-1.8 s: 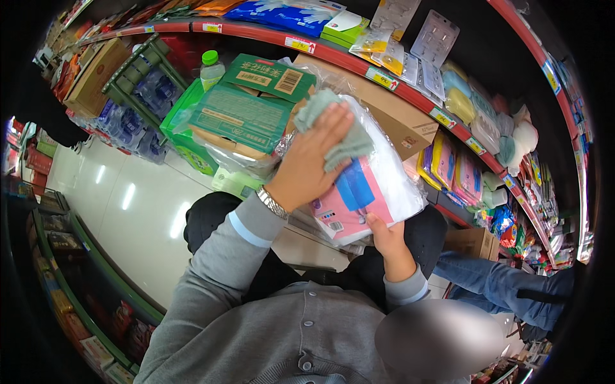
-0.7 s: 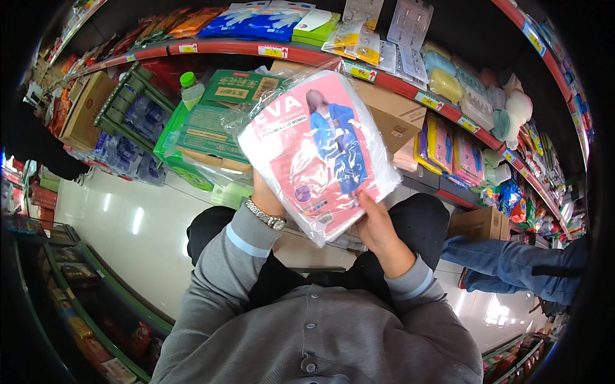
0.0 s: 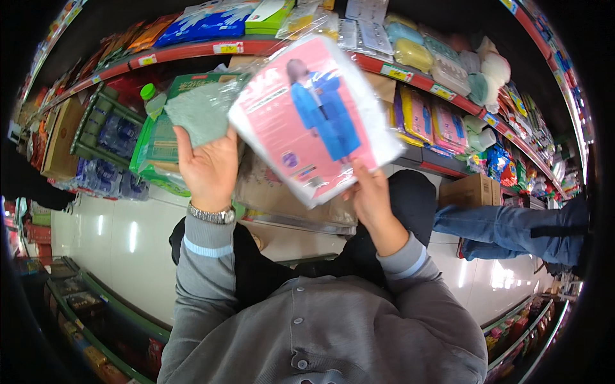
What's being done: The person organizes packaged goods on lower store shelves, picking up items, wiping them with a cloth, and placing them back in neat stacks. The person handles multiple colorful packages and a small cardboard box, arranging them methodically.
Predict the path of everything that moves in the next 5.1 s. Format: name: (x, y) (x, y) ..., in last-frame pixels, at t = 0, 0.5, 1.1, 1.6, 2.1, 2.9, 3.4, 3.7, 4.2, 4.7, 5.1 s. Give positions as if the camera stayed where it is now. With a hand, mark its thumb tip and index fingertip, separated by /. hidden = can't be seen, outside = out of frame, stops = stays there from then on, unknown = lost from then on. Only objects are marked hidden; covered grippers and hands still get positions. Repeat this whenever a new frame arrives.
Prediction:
gray-green cleaning cloth: (202, 115) (198, 113) (243, 121) (258, 110) (253, 108) (214, 116) (213, 119) (250, 148) (292, 150) (316, 161) (272, 145)
white raincoat package: (313, 117) (298, 168) (291, 151) (291, 151) (291, 151) (291, 151) hidden hidden hidden hidden hidden
yellow raincoat package: (415, 115) (415, 115) (415, 115) (414, 123) (414, 123) (411, 156) (278, 145) (289, 139) (287, 158) (358, 134) (272, 103)
purple raincoat package: hidden hidden (415, 108) (395, 120) (394, 119) (375, 174) (279, 184) stops
left hand: (174, 125)/(194, 96) (173, 127)/(190, 100) (224, 129)/(232, 108) (243, 116)/(246, 97) (237, 112)/(241, 97) (195, 127)/(210, 107) (209, 130)/(229, 122) (270, 158)/(259, 134) (306, 179)/(309, 137) (335, 196)/(333, 143) (278, 159)/(281, 135)
right hand: (357, 160)/(347, 158) (305, 217)/(290, 192) (424, 134)/(422, 132) (419, 133)/(414, 137) (415, 128)/(414, 130) (441, 189)/(429, 174) (312, 195)/(308, 187) (323, 157)/(321, 147) (312, 167)/(313, 143) (368, 160)/(381, 133) (299, 198)/(292, 160)

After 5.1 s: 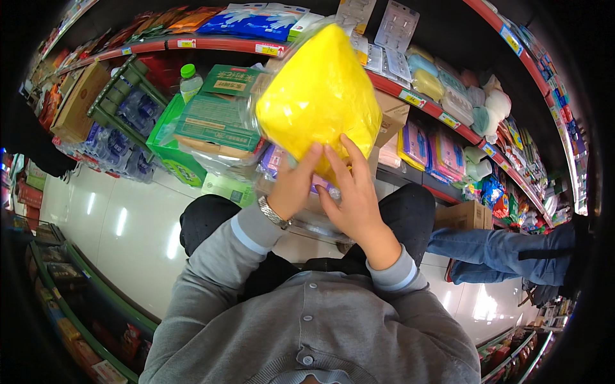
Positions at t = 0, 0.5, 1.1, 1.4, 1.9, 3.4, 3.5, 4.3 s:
gray-green cleaning cloth: (311, 136) (269, 115) (318, 133) (287, 130) (298, 137) (353, 211) (358, 200) (343, 169)
yellow raincoat package: (319, 101) (339, 139) (316, 155) (364, 133) (311, 142) stops
left hand: (318, 147)/(319, 130) (285, 120)/(290, 112) (329, 164)/(345, 126) (298, 145)/(304, 116) (308, 156)/(315, 131) (265, 314)/(249, 297) (253, 319)/(237, 306) (272, 352)/(276, 354)
right hand: (326, 186)/(330, 150) (365, 169)/(368, 150) (342, 185)/(344, 163) (388, 156)/(394, 139) (338, 161)/(343, 148) (340, 217)/(334, 204) (352, 203)/(345, 191) (349, 166)/(346, 152)

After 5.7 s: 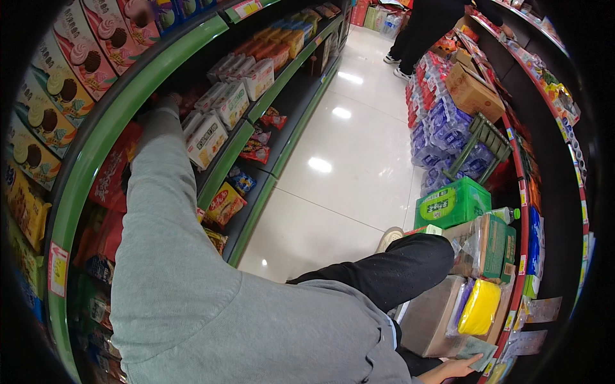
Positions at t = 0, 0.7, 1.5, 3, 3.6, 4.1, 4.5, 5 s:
gray-green cleaning cloth: (476, 352) (471, 364) (444, 375) (446, 335) (445, 345) (443, 324) (435, 304) (428, 301)
bundle of white, yellow and pink raincoat packages: outside outside outside outside outside outside (500, 314) (496, 303)
left hand: (183, 85)/(175, 88) (193, 60)/(187, 61) (454, 372)/(448, 373) (460, 332)/(449, 327) (454, 342)/(443, 343) (454, 312)/(451, 322) (444, 295)/(443, 303) (438, 289)/(437, 298)
right hand: (483, 353)/(484, 354) (477, 364)/(478, 363) outside outside outside outside (484, 332)/(483, 327) (463, 330)/(474, 329)

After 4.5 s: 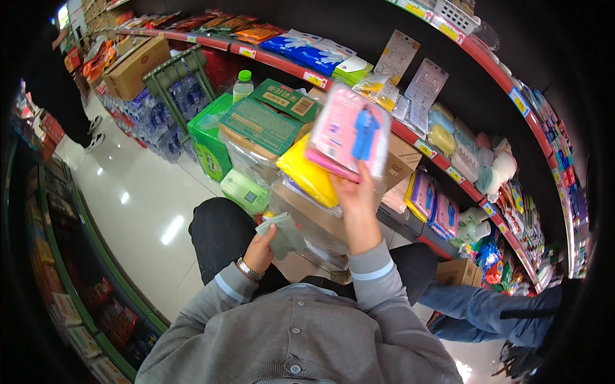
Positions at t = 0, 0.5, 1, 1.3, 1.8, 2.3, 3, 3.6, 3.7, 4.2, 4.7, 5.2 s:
gray-green cleaning cloth: (282, 234) (277, 239) (279, 239) (295, 252) (304, 272) hidden hidden (308, 263) (309, 264) (245, 213) (211, 131) (214, 117)
bundle of white, yellow and pink raincoat packages: (350, 132) (335, 136) stops
bundle of pink and blue raincoat packages: (445, 215) (445, 215) (445, 215) (445, 215) (445, 215) (444, 217) (452, 228) (457, 233) (437, 210) (290, 119) (270, 103) (274, 105)
left hand: (273, 224)/(289, 218) (265, 225)/(281, 222) (272, 227)/(285, 224) (297, 247)/(302, 247) (304, 273)/(308, 274) (285, 268)/(285, 266) (300, 265)/(306, 264) (308, 269)/(313, 262) (307, 270)/(313, 262) (240, 198)/(254, 200) (223, 117)/(225, 115) (229, 103)/(224, 102)
right hand: (360, 163)/(356, 159) (335, 202)/(343, 185) (331, 186)/(343, 164) (410, 208)/(422, 196) (442, 231)/(436, 240) (445, 221)/(440, 224) (450, 239)/(448, 237) (467, 263)/(462, 251) (456, 242)/(450, 229) (321, 155)/(313, 147) (252, 126)/(258, 127) (282, 216)/(287, 197)

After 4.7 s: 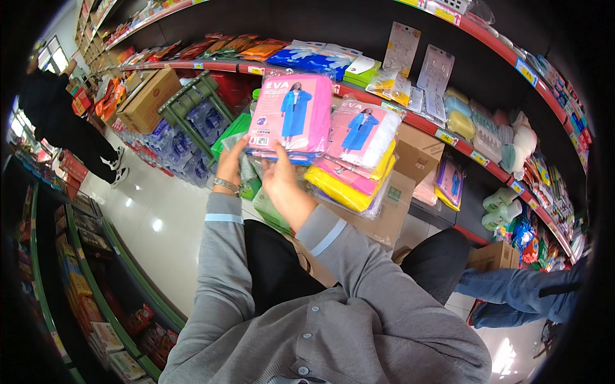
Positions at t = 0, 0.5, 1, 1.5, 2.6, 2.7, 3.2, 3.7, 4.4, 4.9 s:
gray-green cleaning cloth: (236, 152) (237, 138) (272, 178) (400, 250) (392, 242) (387, 248) (361, 252) (364, 260) (373, 273) (373, 274)
bundle of purple and yellow raincoat packages: (449, 182) (449, 182) (449, 182) (443, 191) (470, 217) (464, 201) (349, 120) stops
left hand: (247, 137)/(247, 134) (250, 122)/(244, 121) (273, 168)/(275, 163) (403, 253)/(408, 252) (399, 237)/(404, 238) (396, 243)/(399, 243) (371, 245)/(375, 237) (372, 256)/(370, 255) (376, 274)/(370, 272) (378, 277)/(372, 274)
right hand: (276, 142)/(282, 142) (318, 226)/(320, 206) (483, 190)/(482, 189) (440, 205)/(444, 200) (496, 235)/(486, 226) (492, 227)/(479, 214) (358, 149)/(347, 148) (442, 195)/(444, 190) (429, 199)/(427, 207) (433, 195)/(434, 207)

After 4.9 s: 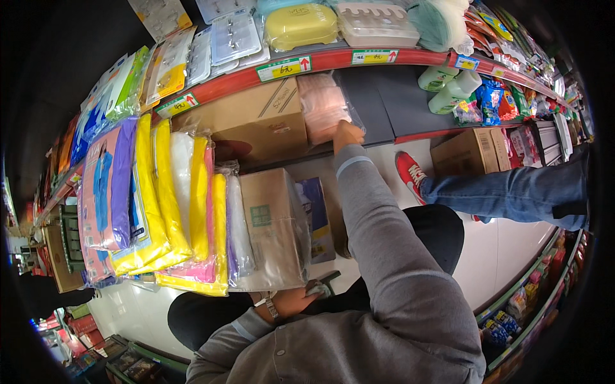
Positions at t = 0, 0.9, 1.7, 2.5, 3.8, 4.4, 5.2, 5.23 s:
gray-green cleaning cloth: (317, 289) (316, 295) (320, 298) (325, 292) (324, 291) (325, 290) (329, 287) (330, 288)
pale pink goods in clear bag: (325, 108) (325, 108) (325, 108) (325, 108) (325, 108) (336, 108) (386, 117) (394, 124)
small price tag: hidden (359, 185) (359, 181) (355, 174) (334, 149) hidden hidden hidden
left hand: (322, 294)/(318, 284) (313, 306)/(320, 294) (312, 311)/(319, 296) (319, 299)/(322, 287) (323, 294)/(325, 279) (321, 296)/(324, 280) (328, 294)/(326, 282) (329, 294)/(327, 283)
right hand: (345, 123)/(357, 132) (358, 184)/(363, 189) (360, 177)/(369, 176) (364, 167)/(364, 161) (342, 146)/(338, 145) (337, 129)/(342, 130) (406, 117)/(402, 108) (414, 125)/(410, 114)

